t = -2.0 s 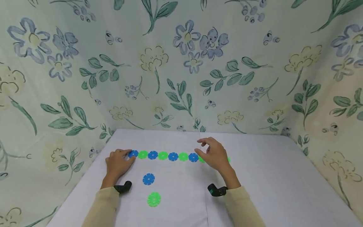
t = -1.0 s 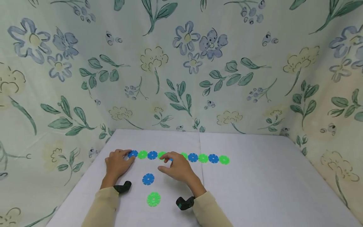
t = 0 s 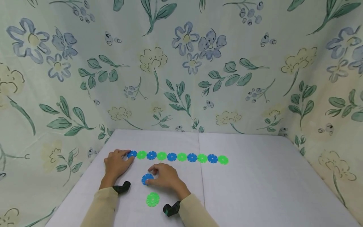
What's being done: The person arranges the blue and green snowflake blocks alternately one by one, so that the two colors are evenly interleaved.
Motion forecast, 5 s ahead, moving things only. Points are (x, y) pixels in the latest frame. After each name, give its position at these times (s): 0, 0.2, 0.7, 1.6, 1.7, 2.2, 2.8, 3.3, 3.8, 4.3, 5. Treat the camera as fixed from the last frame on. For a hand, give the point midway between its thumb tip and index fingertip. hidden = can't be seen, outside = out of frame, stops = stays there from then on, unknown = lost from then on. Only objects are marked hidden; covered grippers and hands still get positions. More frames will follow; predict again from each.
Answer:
blue snowflake block: (147, 179) (147, 179) (147, 179) (147, 180) (148, 180) (148, 179) (152, 172) (164, 168) (181, 157) (200, 156) (225, 154)
right hand: (149, 178) (149, 180) (148, 181) (148, 181) (148, 181) (148, 180) (153, 174) (165, 169) (182, 159) (202, 157) (228, 155)

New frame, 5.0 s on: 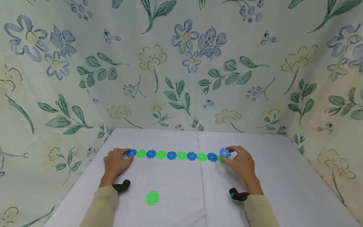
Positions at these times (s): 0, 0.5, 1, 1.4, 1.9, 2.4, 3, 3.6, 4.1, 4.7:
blue snowflake block: (225, 153) (231, 154) (234, 156) (234, 158) stops
right hand: (228, 154) (235, 155) (238, 157) (238, 159) (238, 160) (238, 160) (242, 156) (238, 147) (216, 146) (184, 156)

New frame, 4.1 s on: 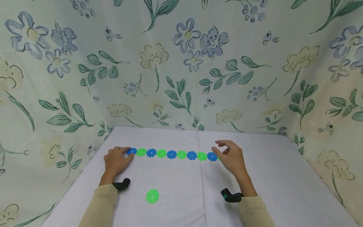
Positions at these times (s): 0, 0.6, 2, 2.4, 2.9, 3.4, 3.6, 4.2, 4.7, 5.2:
right hand: (217, 146) (184, 155) (153, 184) (152, 191) (152, 196) (152, 199) stops

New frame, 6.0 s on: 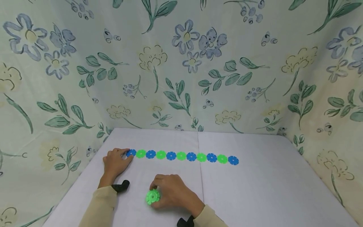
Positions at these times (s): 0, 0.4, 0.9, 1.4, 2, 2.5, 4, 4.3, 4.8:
green snowflake block: (153, 197) (156, 188) (166, 180) (186, 167) (213, 155) (233, 149) (245, 160) stops
right hand: (153, 199) (155, 190) (166, 181) (188, 169) (214, 157) (236, 150) (249, 160) stops

